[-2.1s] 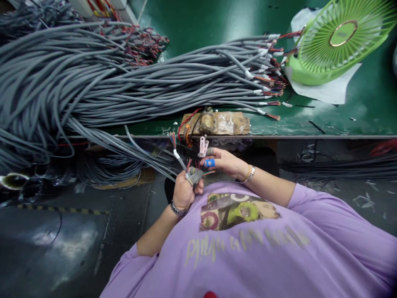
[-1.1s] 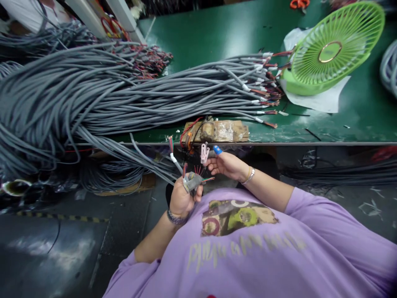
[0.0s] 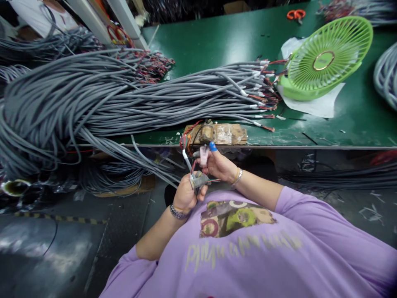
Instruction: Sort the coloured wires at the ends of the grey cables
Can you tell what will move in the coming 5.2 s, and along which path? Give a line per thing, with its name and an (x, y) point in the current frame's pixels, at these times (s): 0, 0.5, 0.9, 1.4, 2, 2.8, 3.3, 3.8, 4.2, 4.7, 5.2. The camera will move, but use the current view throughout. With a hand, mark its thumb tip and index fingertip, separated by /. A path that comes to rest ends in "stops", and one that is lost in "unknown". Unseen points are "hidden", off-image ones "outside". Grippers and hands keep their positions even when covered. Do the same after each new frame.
right hand: (208, 141)/(198, 155) (204, 147)/(202, 157) (208, 141)/(198, 155) (210, 140)/(198, 154) (206, 148)/(201, 155) (206, 145)/(200, 153) (205, 151)/(202, 155) (208, 147)/(208, 158) (208, 141)/(201, 153) stops

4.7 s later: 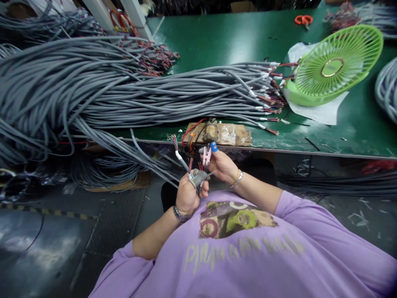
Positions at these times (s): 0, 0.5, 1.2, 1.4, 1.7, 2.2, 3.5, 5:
bunch of grey cables with coloured wire ends: (185, 167) (186, 170) (185, 168) (187, 168) (184, 170) (180, 170) (199, 175) (188, 177)
left hand: (204, 173)/(203, 178) (206, 175)/(205, 181) (204, 173)/(204, 178) (206, 173)/(205, 179) (204, 175)/(204, 180) (199, 172)/(199, 175) (213, 183)/(210, 192) (204, 178)/(206, 185)
right hand: (210, 140)/(204, 152) (212, 142)/(202, 153) (209, 145)/(204, 153) (208, 145)/(204, 153) (211, 143)/(204, 153) (209, 148)/(203, 154) (205, 177)/(207, 177) (201, 174)/(206, 175)

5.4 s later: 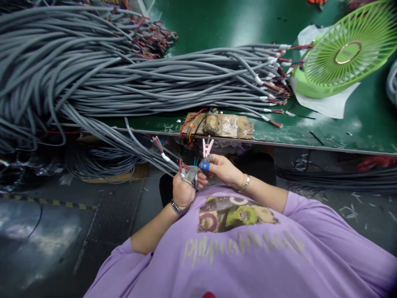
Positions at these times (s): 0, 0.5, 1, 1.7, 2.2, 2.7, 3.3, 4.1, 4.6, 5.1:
bunch of grey cables with coloured wire ends: (178, 169) (182, 169) (183, 168) (178, 170) (180, 169) (175, 170) (186, 159) (184, 164) (186, 161) (184, 164)
left hand: (196, 167)/(199, 172) (200, 171)/(202, 178) (200, 171)/(203, 179) (195, 168)/(199, 172) (198, 170)/(201, 177) (191, 167)/(197, 173) (208, 165)/(209, 171) (206, 167)/(209, 173) (209, 164)/(209, 172) (207, 167)/(208, 174)
right hand: (201, 166)/(205, 167) (199, 165)/(202, 164) (199, 161)/(204, 163) (204, 171)/(209, 172) (200, 168)/(205, 166) (209, 158)/(213, 161) (211, 133)/(201, 145) (208, 140)/(205, 149) (211, 130)/(203, 146) (216, 132)/(202, 145)

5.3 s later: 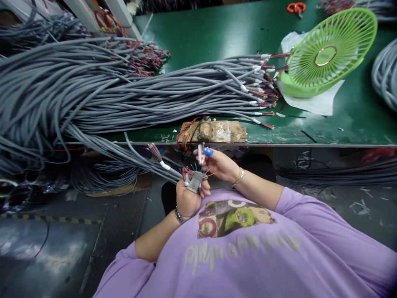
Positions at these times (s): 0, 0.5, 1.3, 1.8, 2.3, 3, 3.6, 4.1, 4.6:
bunch of grey cables with coloured wire ends: (177, 174) (175, 173) (179, 173) (185, 177) (185, 174) (179, 174) (183, 169) (181, 171) (179, 174)
left hand: (199, 172)/(203, 178) (194, 170)/(199, 174) (199, 173)/(202, 178) (205, 179)/(206, 187) (203, 177)/(204, 183) (198, 174)/(203, 179) (201, 170)/(206, 174) (201, 172)/(204, 176) (198, 173)/(200, 173)
right hand: (204, 146)/(199, 153) (205, 144)/(202, 155) (207, 140)/(199, 154) (202, 173)/(206, 172) (207, 170)/(210, 173) (207, 154)/(209, 161) (207, 138)/(199, 155) (209, 137)/(199, 154) (207, 143)/(203, 156)

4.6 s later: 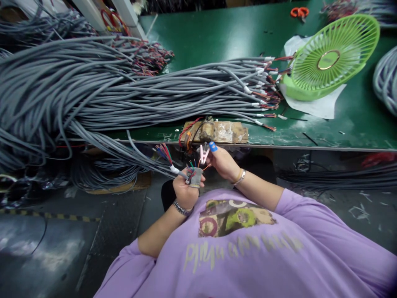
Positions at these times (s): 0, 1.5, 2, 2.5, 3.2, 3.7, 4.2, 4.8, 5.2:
bunch of grey cables with coloured wire ends: (181, 173) (183, 177) (189, 178) (185, 176) (179, 173) (191, 174) (168, 179) (185, 178) (189, 179)
left hand: (199, 173)/(201, 173) (195, 168)/(191, 168) (198, 174)/(194, 171) unknown
right hand: (209, 143)/(205, 156) (210, 143)/(203, 157) (208, 138)/(200, 151) (216, 139)/(206, 153) (202, 172)/(204, 170) (196, 179)/(202, 180) (211, 174)/(215, 176) (206, 171)/(209, 172) (204, 175)/(207, 174)

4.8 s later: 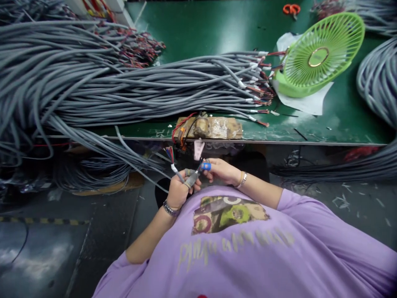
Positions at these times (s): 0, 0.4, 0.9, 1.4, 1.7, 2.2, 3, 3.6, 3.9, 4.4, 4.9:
bunch of grey cables with coloured wire ends: (180, 175) (184, 176) (182, 174) (174, 174) (176, 175) (184, 176) (176, 175) (171, 176) (176, 170) (182, 165) (185, 163)
left hand: (198, 174)/(197, 177) (200, 174)/(199, 181) (200, 175)/(198, 180) (192, 170)/(192, 173) (195, 173)/(193, 177) (201, 179)/(198, 183) (194, 172)/(194, 177) (189, 173)/(188, 177) (195, 174)/(192, 177) (198, 174)/(195, 176) (200, 173)/(196, 176)
right hand: (201, 168)/(204, 169) (199, 171)/(202, 171) (195, 171)/(199, 169) (196, 175)/(201, 175) (195, 170)/(199, 169) (193, 175)/(198, 172) (194, 171)/(199, 170) (205, 156)/(205, 163) (203, 138)/(199, 154) (198, 138)/(196, 151) (200, 136)/(197, 151)

